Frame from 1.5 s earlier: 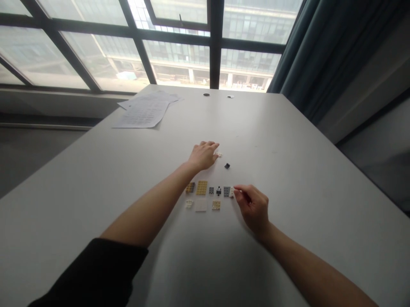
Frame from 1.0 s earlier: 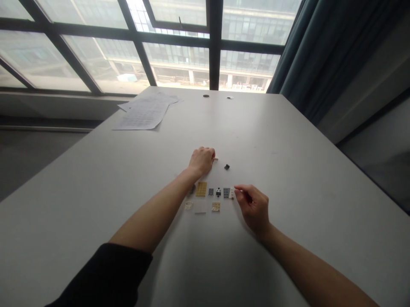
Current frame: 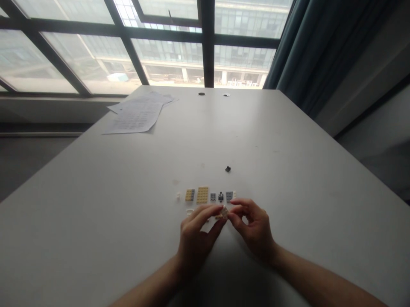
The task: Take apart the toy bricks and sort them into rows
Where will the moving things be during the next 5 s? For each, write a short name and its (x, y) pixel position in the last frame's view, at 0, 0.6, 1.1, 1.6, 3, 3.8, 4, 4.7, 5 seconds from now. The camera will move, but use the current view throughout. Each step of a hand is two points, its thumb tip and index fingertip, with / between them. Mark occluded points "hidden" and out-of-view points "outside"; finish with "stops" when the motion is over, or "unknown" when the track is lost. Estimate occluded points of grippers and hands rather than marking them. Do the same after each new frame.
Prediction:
cream brick piece: (225, 212) (231, 221) (228, 220) (223, 219) (243, 193) (239, 197) stops
left hand: (221, 218)/(222, 208) (225, 226)/(228, 227) (227, 228)/(228, 228) (217, 218)/(218, 216) (245, 244)/(243, 212) (247, 244)/(241, 208) (245, 239)/(238, 205) (243, 237)/(237, 205) unknown
right hand: (230, 215)/(231, 204) (236, 213)/(233, 210) (234, 216)/(226, 213) (228, 224)/(225, 217) (245, 195)/(242, 187) (240, 200)/(237, 192) stops

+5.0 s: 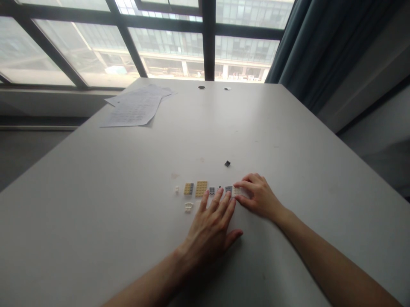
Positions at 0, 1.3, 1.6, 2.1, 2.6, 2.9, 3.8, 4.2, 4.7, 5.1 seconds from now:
black square brick: (227, 163) (227, 163) (227, 163) (227, 163) (227, 163) (227, 163) (220, 220) (220, 222) (218, 226) (221, 217)
right hand: (237, 195)/(234, 187) (236, 196)/(232, 186) (236, 196)/(231, 187) (236, 196)/(232, 187) (241, 182)/(239, 172) (229, 165)/(229, 160) (221, 221)/(226, 220) (224, 221)/(221, 218) (220, 226)/(220, 219) (224, 220)/(224, 216)

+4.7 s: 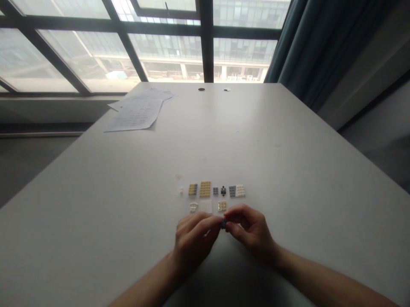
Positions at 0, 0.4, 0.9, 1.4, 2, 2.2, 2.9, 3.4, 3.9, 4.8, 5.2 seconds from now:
cream brick piece: (242, 191) (242, 191) (242, 191) (242, 191) (242, 191) (242, 191) (241, 190) (241, 190) (244, 187) (264, 161) (265, 161)
black square brick: (224, 224) (226, 216) (225, 218) (235, 210) (234, 208) stops
gray and white brick group: (233, 191) (233, 191) (233, 191) (233, 191) (233, 191) (233, 191) (233, 191) (233, 190) (237, 186) (258, 161) (258, 161)
left hand: (218, 222)/(223, 223) (220, 223)/(226, 221) (220, 223)/(223, 226) (217, 223)/(218, 223) (217, 223)/(219, 224) (217, 222)/(219, 222) (221, 200)/(222, 189) (231, 194)/(233, 185) (236, 188)/(238, 183) (258, 165)/(258, 161) (259, 164)/(258, 159)
right hand: (226, 225)/(225, 218) (229, 219)/(228, 215) (228, 222)/(225, 216) (237, 215)/(232, 209) (237, 212)/(230, 205) (237, 211)/(230, 204) (239, 196)/(238, 184) (239, 194)/(238, 184) (242, 189)/(241, 182) (261, 163)/(260, 158) (263, 164)/(260, 157)

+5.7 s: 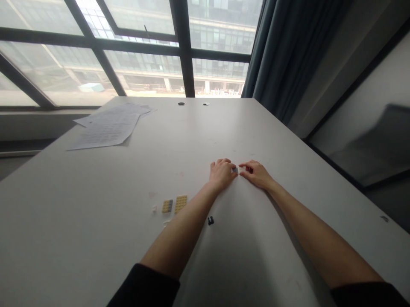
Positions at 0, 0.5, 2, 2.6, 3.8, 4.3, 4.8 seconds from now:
black square brick: (211, 220) (211, 220) (245, 180) stops
tan and gray brick group: hidden hidden hidden (167, 207) (224, 205) (235, 199) (246, 191)
left hand: (237, 173)/(236, 169) (236, 174)/(233, 162) (183, 204)/(184, 200) (169, 211)/(173, 199) (217, 211)/(216, 193) (183, 216)/(185, 208) (184, 217)/(187, 213)
right hand: (241, 172)/(238, 166) (241, 172)/(240, 162) (247, 180)/(243, 180) (237, 188)/(233, 185) (228, 203)/(226, 191) (232, 205)/(229, 195) (244, 197)/(240, 185)

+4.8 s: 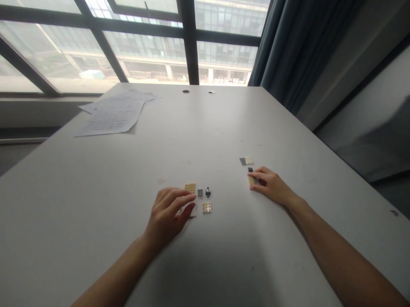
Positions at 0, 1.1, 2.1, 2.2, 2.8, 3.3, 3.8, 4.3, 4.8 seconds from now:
large tan brick group: (189, 188) (189, 188) (190, 191) (189, 189) (220, 192) (246, 195) (244, 196) (246, 197) (250, 198)
narrow tan brick strip: (194, 189) (194, 189) (194, 189) (194, 189) (194, 189) (194, 189) (194, 189) (194, 191) (202, 185)
left hand: (192, 203)/(196, 199) (184, 194)/(185, 180) (193, 194)/(196, 182) (193, 191)/(196, 177) (245, 200)/(250, 190) (242, 201)/(242, 183) (190, 197)/(189, 183) (194, 197)/(194, 184) (205, 191)/(205, 181)
right hand: (250, 186)/(247, 175) (252, 185)/(250, 174) (253, 181)/(252, 173) (252, 181)/(252, 173) (258, 175)/(256, 170) (256, 179)/(253, 172) (243, 202)/(237, 196) (247, 203)/(242, 201) (257, 189)/(253, 181)

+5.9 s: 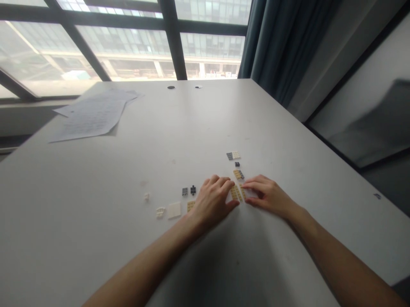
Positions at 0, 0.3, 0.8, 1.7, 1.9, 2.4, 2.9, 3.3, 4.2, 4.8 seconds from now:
small gray brick group: (185, 192) (185, 192) (185, 192) (185, 192) (185, 192) (187, 189) (218, 169) stops
black cross-shaped brick group: (193, 190) (193, 190) (193, 190) (193, 190) (193, 190) (198, 186) (225, 166) stops
white square plate: (174, 211) (174, 211) (174, 211) hidden hidden hidden hidden hidden (178, 211) (208, 184)
small tan square brick group: (190, 206) (190, 206) (190, 206) (190, 206) (190, 206) (190, 206) (190, 206) (190, 206) (189, 207) (221, 181)
left hand: (239, 202)/(236, 188) (239, 199)/(237, 190) (242, 195)/(239, 190) (186, 195)/(187, 185) (187, 194)/(189, 185) (188, 190)/(194, 188) (217, 170)/(221, 169) (220, 167)/(222, 160) (177, 214)/(181, 206) (210, 189)/(209, 186)
right hand: (246, 198)/(241, 188) (243, 196)/(238, 188) (245, 195)/(242, 189) (223, 190)/(219, 183) (202, 195)/(197, 186) (198, 189)/(196, 187) (224, 169)/(223, 168) (226, 168)/(224, 165) (188, 211)/(189, 206) (220, 185)/(221, 183)

